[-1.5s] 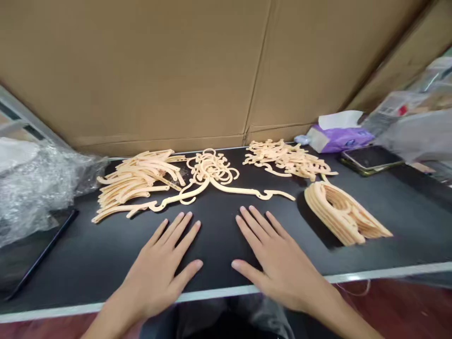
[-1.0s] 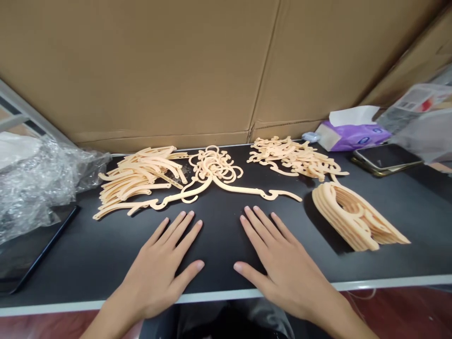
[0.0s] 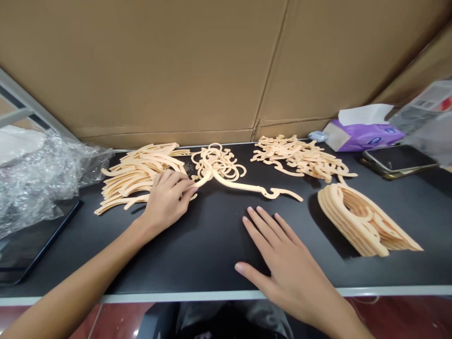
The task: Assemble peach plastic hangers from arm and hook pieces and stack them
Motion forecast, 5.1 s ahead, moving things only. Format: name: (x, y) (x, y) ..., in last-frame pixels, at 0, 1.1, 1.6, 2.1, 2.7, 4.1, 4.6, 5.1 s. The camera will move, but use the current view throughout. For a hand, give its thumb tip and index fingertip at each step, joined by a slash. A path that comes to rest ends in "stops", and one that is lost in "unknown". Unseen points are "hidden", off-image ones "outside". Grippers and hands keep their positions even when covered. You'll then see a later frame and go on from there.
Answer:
peach folding plastic hanger: (212, 176) (218, 177) (251, 147) (222, 181) (232, 166) (215, 182) (215, 184) (220, 190)
left hand: (193, 188)/(193, 188) (189, 195)/(193, 190) (181, 178)/(171, 161) (205, 209)/(201, 193) (191, 189)/(173, 167) (193, 182)/(190, 190) (193, 183)/(187, 193) (194, 187)/(194, 194)
right hand: (239, 263)/(240, 219) (230, 198)/(246, 214) (258, 178)/(264, 192) (244, 198)/(249, 209) (248, 189)/(248, 197) (242, 203)/(238, 194) (256, 180)/(263, 180) (247, 186)/(246, 187)

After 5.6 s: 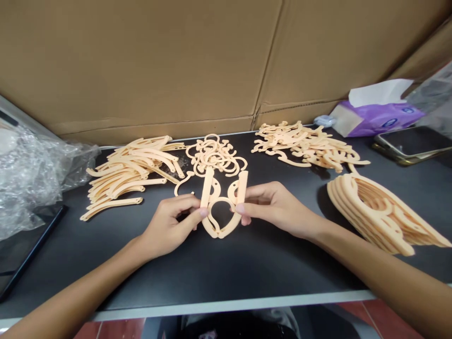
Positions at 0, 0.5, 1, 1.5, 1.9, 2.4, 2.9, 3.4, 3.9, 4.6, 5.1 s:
peach folding plastic hanger: (223, 209) (222, 208) (218, 213) (217, 213) (221, 216) (219, 207) (224, 213) (231, 215) stops
left hand: (208, 208)/(200, 226) (206, 213)/(209, 184) (201, 213)/(203, 203) (202, 212)/(211, 204) (213, 229)/(219, 209) (199, 206)/(203, 196) (201, 212)/(210, 205) (206, 218)/(208, 212) (207, 224)/(210, 203) (203, 245)/(208, 212) (203, 245)/(212, 214)
right hand: (232, 215)/(233, 214) (231, 221)/(228, 193) (230, 224)/(230, 196) (233, 226)/(229, 191) (232, 235)/(226, 191) (234, 216)/(233, 203) (243, 210)/(231, 211) (248, 198)/(242, 198) (260, 225)/(249, 200) (255, 230)/(249, 200) (258, 227)/(245, 203)

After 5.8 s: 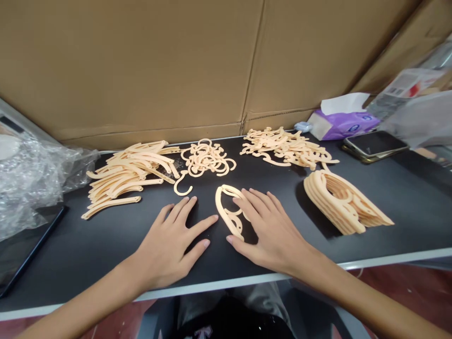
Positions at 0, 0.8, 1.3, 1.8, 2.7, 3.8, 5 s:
peach folding plastic hanger: (232, 209) (247, 198) (295, 196) (348, 194) stops
peach plastic hook piece: hidden hidden hidden hidden hidden (223, 181) (222, 199)
left hand: (205, 236)/(216, 215) (211, 215)/(218, 210) (211, 215)/(218, 212) (212, 215)/(219, 212) (212, 215)/(218, 212) (190, 190)/(187, 195) (213, 219)/(212, 220)
right hand: (233, 234)/(233, 200) (254, 215)/(256, 193) unknown

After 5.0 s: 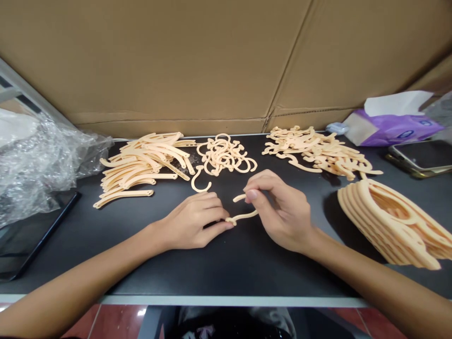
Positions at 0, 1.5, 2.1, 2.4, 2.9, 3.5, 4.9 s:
peach plastic hook piece: (249, 205) (237, 184) (238, 181) (240, 180) (243, 175) (249, 173) (245, 178)
peach plastic hanger arm piece: (123, 194) (134, 198) (206, 224) (200, 224) (198, 223) (209, 208) (205, 201)
left hand: (232, 225)/(229, 225) (143, 213)/(161, 202) (197, 253)/(206, 262) (197, 222)/(187, 230) (203, 223)/(193, 225) (217, 209)/(218, 211) (205, 206)/(223, 204)
right hand: (251, 193)/(248, 196) (232, 196)/(232, 207) (232, 193)/(234, 205) (233, 191)/(234, 202) (236, 187)/(237, 199) (242, 185)/(242, 194) (237, 189)/(240, 199)

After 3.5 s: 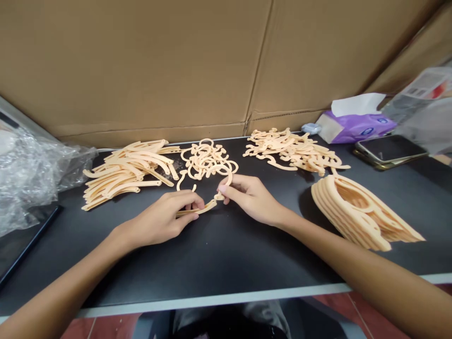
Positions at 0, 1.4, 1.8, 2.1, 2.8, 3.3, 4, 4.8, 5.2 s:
peach plastic hook piece: (226, 176) (223, 181) (223, 181) (222, 182) (219, 188) (220, 189) (218, 191) stops
peach plastic hanger arm piece: (191, 212) (183, 204) (182, 204) (182, 205) (178, 207) stops
left hand: (199, 212)/(201, 214) (187, 211)/(205, 207) (188, 212)/(204, 211) (199, 216)/(204, 210) (202, 216)/(201, 216) (203, 214)/(202, 217) (203, 216)/(204, 220) (200, 216)/(202, 221) (200, 215)/(201, 221)
right hand: (220, 188)/(222, 196) (215, 192)/(219, 201) (215, 191)/(219, 200) (216, 194)/(219, 203) (213, 203)/(218, 211) (213, 209)/(216, 213) (216, 213)/(218, 215) stops

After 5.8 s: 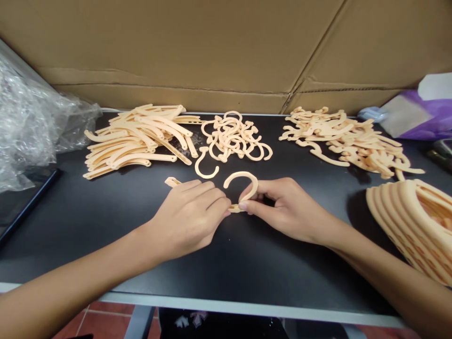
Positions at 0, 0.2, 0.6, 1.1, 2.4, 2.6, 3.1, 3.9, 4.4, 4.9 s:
peach plastic hook piece: (246, 184) (249, 180) (265, 166) (271, 159) (252, 190) (240, 176) (216, 138) (227, 159) (229, 171) (223, 202)
peach plastic hanger arm piece: (201, 196) (200, 196) (216, 196) (211, 193) (213, 198) (200, 192) (188, 180) (195, 186) stops
peach plastic hanger arm piece: hidden hidden hidden hidden hidden (272, 176) (266, 184) (270, 182) (268, 199) (271, 202)
left hand: (228, 207)/(222, 211) (228, 206)/(221, 211) (222, 202)/(225, 199) (166, 154)/(176, 156) (228, 207)/(230, 202) (221, 194)/(225, 193) (207, 172)/(213, 168) (217, 185)/(219, 179) (217, 191)/(222, 188) (217, 197)/(220, 201)
right hand: (240, 205)/(242, 211) (240, 204)/(241, 209) (246, 186)/(248, 195) (252, 181)/(253, 190) (245, 201)/(239, 200) (238, 209)/(230, 196) (250, 190)/(250, 184) (259, 180)/(251, 183) (248, 198)/(243, 202) (253, 203)/(244, 209)

